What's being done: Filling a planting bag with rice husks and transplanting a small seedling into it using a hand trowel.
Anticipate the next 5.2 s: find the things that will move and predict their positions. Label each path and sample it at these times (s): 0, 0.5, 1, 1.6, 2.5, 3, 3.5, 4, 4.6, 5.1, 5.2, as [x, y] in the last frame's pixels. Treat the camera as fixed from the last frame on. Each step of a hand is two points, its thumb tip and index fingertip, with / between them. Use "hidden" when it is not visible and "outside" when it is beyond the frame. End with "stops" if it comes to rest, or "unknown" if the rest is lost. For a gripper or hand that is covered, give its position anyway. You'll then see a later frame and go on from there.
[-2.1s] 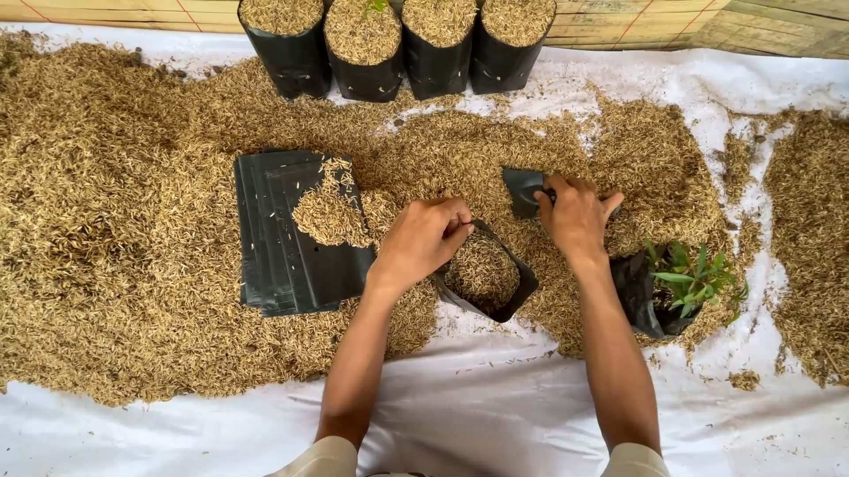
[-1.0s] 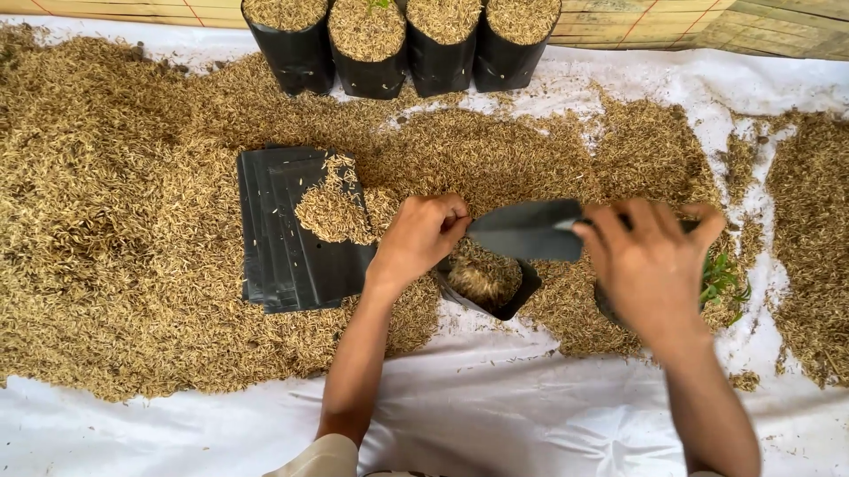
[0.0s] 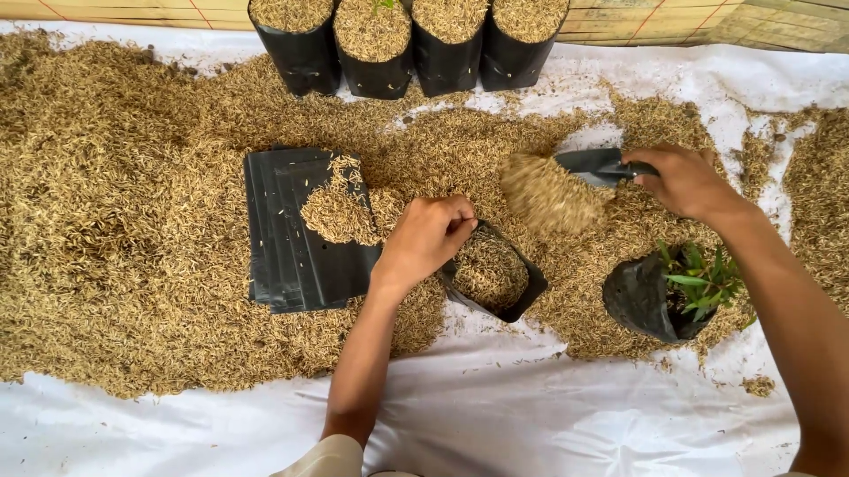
dark hand trowel: [600, 167] [648, 136] [535, 157] [601, 129] [534, 130] [547, 113] [406, 147] [513, 124] [501, 116] [386, 146] [395, 148]
right hand: [637, 181]/[621, 160] [683, 158]/[673, 147] [554, 161]/[541, 156] [638, 143]/[626, 127] [569, 134]/[547, 121] [579, 121]/[566, 112] [424, 151]/[407, 143] [542, 123]/[528, 111] [526, 118]/[518, 111] [401, 148]/[392, 138] [413, 148]/[404, 139]

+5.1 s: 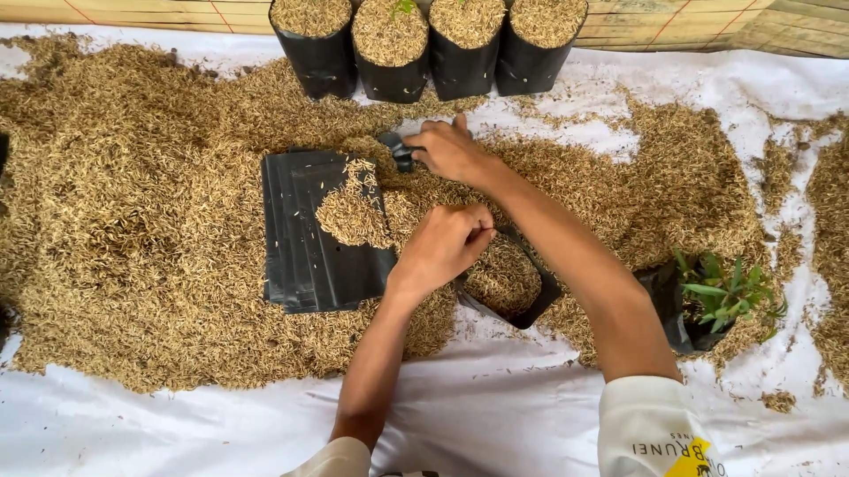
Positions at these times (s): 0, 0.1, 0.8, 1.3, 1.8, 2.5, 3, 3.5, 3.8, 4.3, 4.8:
dark hand trowel: [401, 151] [409, 153] [595, 157] [578, 273] [607, 308] [681, 241] [611, 270] [587, 284] [594, 297] [618, 303] [601, 365]
left hand: [482, 233]/[485, 234] [481, 234]/[486, 237] [489, 234]/[489, 231] [483, 234]/[491, 227] [491, 232]/[493, 236] [494, 237]/[500, 232] stops
right hand: [415, 153]/[407, 144] [427, 153]/[419, 144] [614, 160]/[616, 151] [610, 274]/[599, 260] [631, 307]/[660, 289] [631, 239]/[666, 202] [589, 259]/[593, 244] [562, 261]/[558, 274] [566, 273]/[564, 282] [589, 289]/[579, 289] [571, 351]/[567, 348]

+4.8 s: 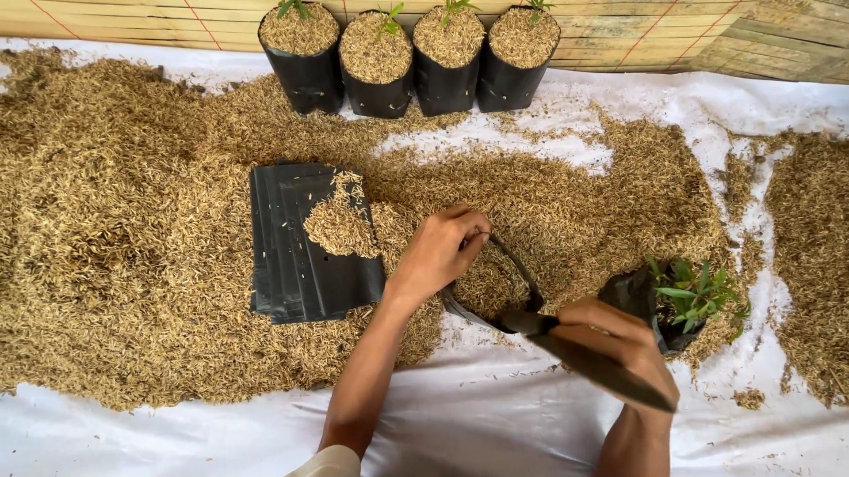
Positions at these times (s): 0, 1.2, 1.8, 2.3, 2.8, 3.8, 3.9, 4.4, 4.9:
dark hand trowel: [581, 358] [484, 365] [483, 350] [485, 356] [531, 367] [589, 284] [596, 292] [563, 244] [550, 253]
left hand: [473, 237]/[485, 235] [454, 247]/[460, 245] [453, 246]/[459, 247] [454, 246]/[460, 250] [453, 246]/[462, 248] [487, 245]/[495, 244] [488, 246]/[497, 245] [486, 245]/[493, 244] [483, 242]/[493, 236]
right hand: [553, 346]/[548, 342] [489, 349]/[477, 329] [487, 340]/[478, 313] [487, 343]/[479, 323] [520, 359]/[510, 340] [556, 271]/[562, 286] [567, 274]/[560, 282] [542, 230]/[538, 242] [525, 243]/[523, 250]

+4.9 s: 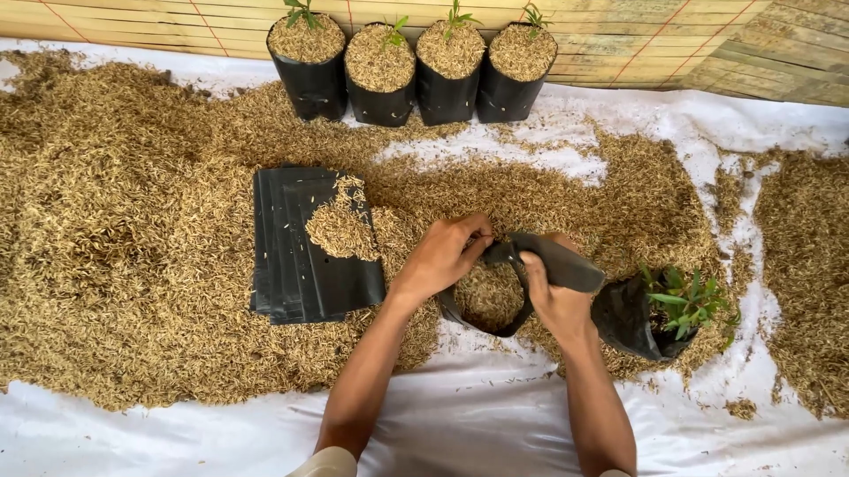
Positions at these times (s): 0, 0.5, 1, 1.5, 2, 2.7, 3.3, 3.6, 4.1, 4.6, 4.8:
dark hand trowel: [544, 258] [549, 275] [561, 298] [559, 295] [536, 320] [523, 312] [548, 305] [555, 296] [616, 226] [601, 154] [548, 170]
left hand: [479, 248]/[489, 243] [458, 245]/[465, 241] [462, 247]/[467, 244] [473, 246]/[479, 245] [467, 245]/[470, 243] [466, 245]/[466, 248] [468, 246]/[471, 245] [466, 247]/[472, 247] [456, 267]/[473, 233] [460, 257]/[468, 237] [460, 253]/[469, 238]
right hand: [520, 248]/[518, 256] [518, 262]/[513, 266] [529, 280]/[522, 292] [535, 286]/[532, 296] [514, 308]/[516, 317] [502, 302]/[505, 297] [529, 292]/[524, 307] [527, 284]/[526, 288] [557, 246]/[561, 226] [631, 168]/[617, 151] [574, 185]/[564, 178]

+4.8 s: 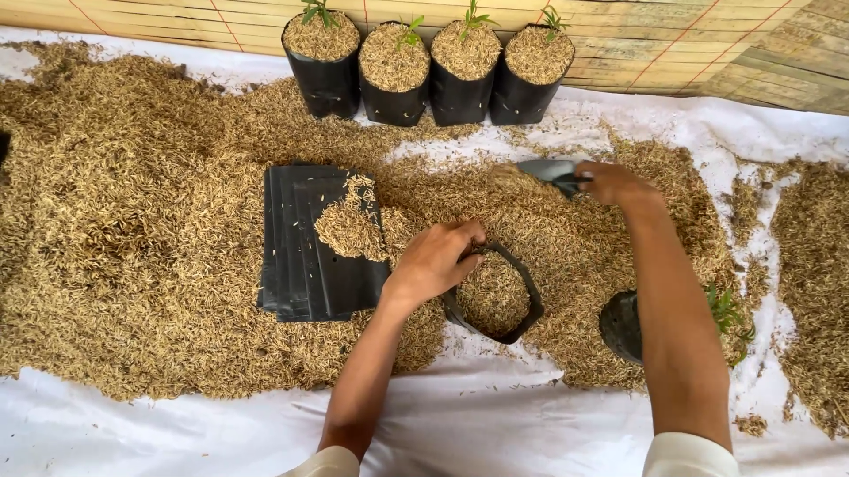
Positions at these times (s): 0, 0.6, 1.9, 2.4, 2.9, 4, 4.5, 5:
dark hand trowel: [560, 176] [546, 170] [622, 233] [576, 167] [465, 168] [564, 274] [629, 281] [710, 251]
left hand: [469, 259]/[478, 244] [469, 256]/[477, 247] [475, 253]/[476, 249] [474, 258]/[479, 252] [471, 258]/[476, 252] [471, 234]/[476, 235] [486, 246]/[484, 247] [480, 251]/[489, 247]
right hand: [585, 193]/[576, 185] [574, 167]/[569, 169] [655, 227]/[640, 213] [596, 170]/[591, 164] [484, 169]/[475, 165] [586, 269]/[584, 262] [652, 270]/[671, 252] [690, 285]/[710, 245]

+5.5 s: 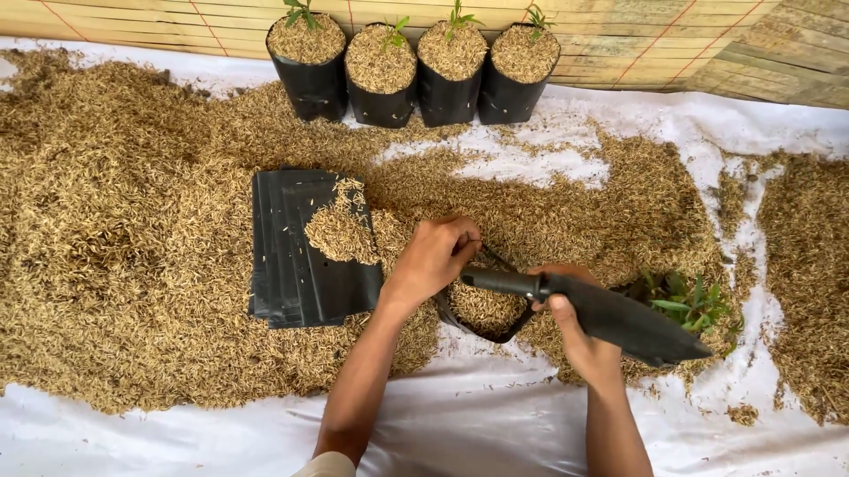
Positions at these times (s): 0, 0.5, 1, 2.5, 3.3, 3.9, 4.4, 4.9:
dark hand trowel: [590, 309] [588, 319] [586, 307] [595, 331] [543, 355] [517, 373] [487, 372] [518, 349]
left hand: [468, 247]/[475, 244] [475, 248]/[484, 243] [484, 252]/[494, 247] [484, 246]/[493, 240] [457, 256]/[458, 258] [454, 255]/[459, 253] stops
right hand: [548, 291]/[530, 278] [549, 293]/[540, 277] [559, 284]/[544, 270] [562, 317]/[559, 311] [511, 346]/[515, 344] [496, 350]/[496, 350] [477, 346]/[480, 345] [487, 331]/[486, 320]

